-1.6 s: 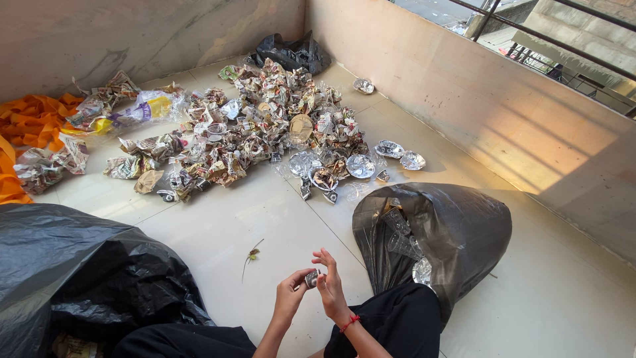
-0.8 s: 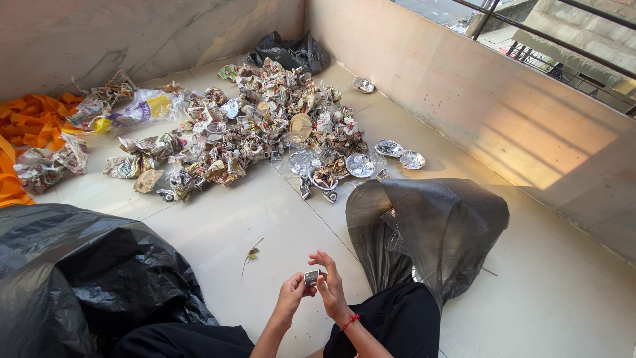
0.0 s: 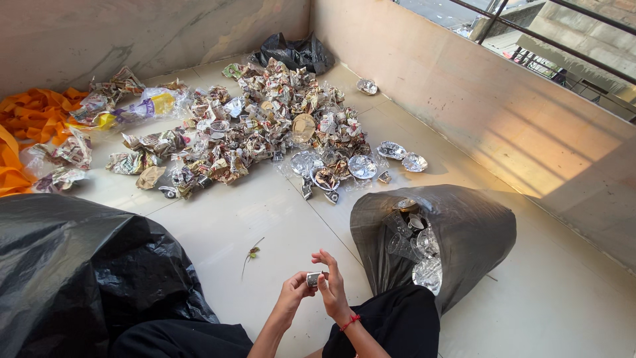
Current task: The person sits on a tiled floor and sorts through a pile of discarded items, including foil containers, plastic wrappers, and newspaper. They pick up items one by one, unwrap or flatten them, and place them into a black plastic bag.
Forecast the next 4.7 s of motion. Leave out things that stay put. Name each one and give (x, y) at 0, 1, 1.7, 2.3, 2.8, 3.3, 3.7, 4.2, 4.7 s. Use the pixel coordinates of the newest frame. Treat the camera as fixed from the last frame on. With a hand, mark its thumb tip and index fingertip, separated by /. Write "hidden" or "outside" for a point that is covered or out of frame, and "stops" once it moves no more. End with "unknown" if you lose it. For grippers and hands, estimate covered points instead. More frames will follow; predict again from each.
small patterned paper cup: (314, 279) (316, 282) (401, 258) stops
small patterned paper cup: (306, 190) (306, 190) (306, 190) (306, 190) (305, 193) (320, 254) (310, 276) (308, 280) (314, 279)
left hand: (313, 277)/(318, 279) (311, 282)/(318, 277) (395, 261)/(398, 251) (330, 233)/(332, 227) (308, 202)/(310, 200) (324, 257)/(321, 241) (311, 275)/(311, 265) (314, 287)/(315, 271) (314, 281)/(317, 268)
right hand: (321, 274)/(320, 249) (332, 266)/(329, 249) (446, 257)/(433, 241) (409, 242)/(385, 232) (399, 239)/(377, 232) (383, 240)/(352, 237) (353, 255)/(322, 257) (358, 250)/(324, 255) (368, 250)/(331, 252)

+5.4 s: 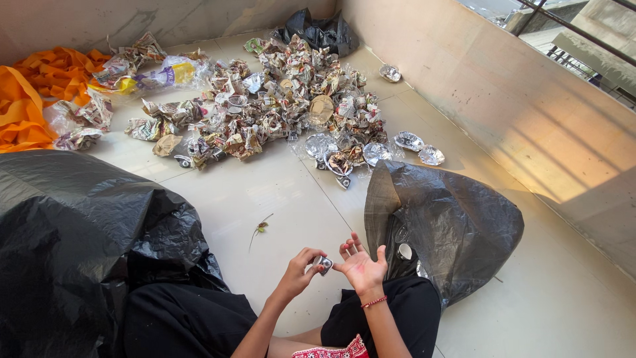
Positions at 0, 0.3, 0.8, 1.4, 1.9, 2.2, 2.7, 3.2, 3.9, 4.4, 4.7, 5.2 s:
small patterned paper cup: (324, 265) (322, 260) (318, 260) (315, 260) (308, 259) (306, 259) (311, 262) (324, 263) (318, 257) (324, 263) (324, 264) (327, 268)
left hand: (324, 268)/(324, 256) (321, 261)/(322, 251) (314, 254)/(317, 253) (306, 250)/(310, 262) (300, 245)/(302, 265) (297, 246)/(302, 264) (312, 255)/(314, 256) (324, 261)/(325, 255) (316, 256)/(317, 252) (321, 257)/(323, 259) (323, 261)/(324, 259) (327, 267)/(328, 264)
right hand: (384, 243)/(351, 236) (387, 238)/(346, 235) (369, 244)/(328, 262) (315, 275)/(309, 287) (298, 294)/(304, 294) (304, 286)/(303, 292) (356, 244)/(320, 260) (386, 245)/(356, 247) (373, 238)/(341, 245) (386, 241)/(359, 244) (381, 237)/(345, 241) (388, 240)/(353, 245)

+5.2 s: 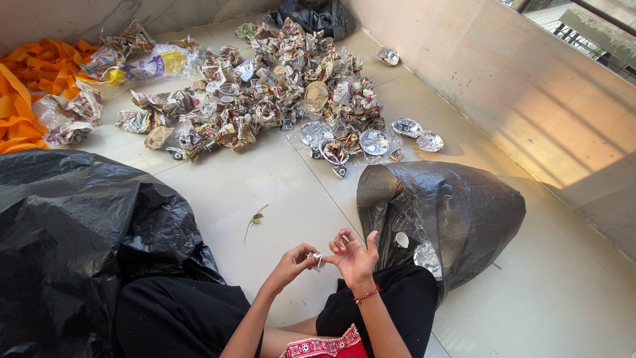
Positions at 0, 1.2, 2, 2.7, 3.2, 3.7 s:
small patterned paper cup: (316, 261) (314, 257) (369, 246) (414, 237) hidden hidden
small patterned paper cup: (339, 170) (339, 170) (339, 170) (343, 173) (335, 186) (304, 240)
left hand: (318, 259)/(319, 256) (311, 256)/(312, 250) (389, 223)/(388, 214) (343, 182)/(345, 166) (341, 193)/(337, 179) (305, 234)/(302, 232)
right hand: (379, 230)/(343, 236) (368, 229)/(336, 254) (425, 242)/(398, 227) (404, 224)/(372, 223) (402, 223)/(370, 222) (382, 227)/(344, 233)

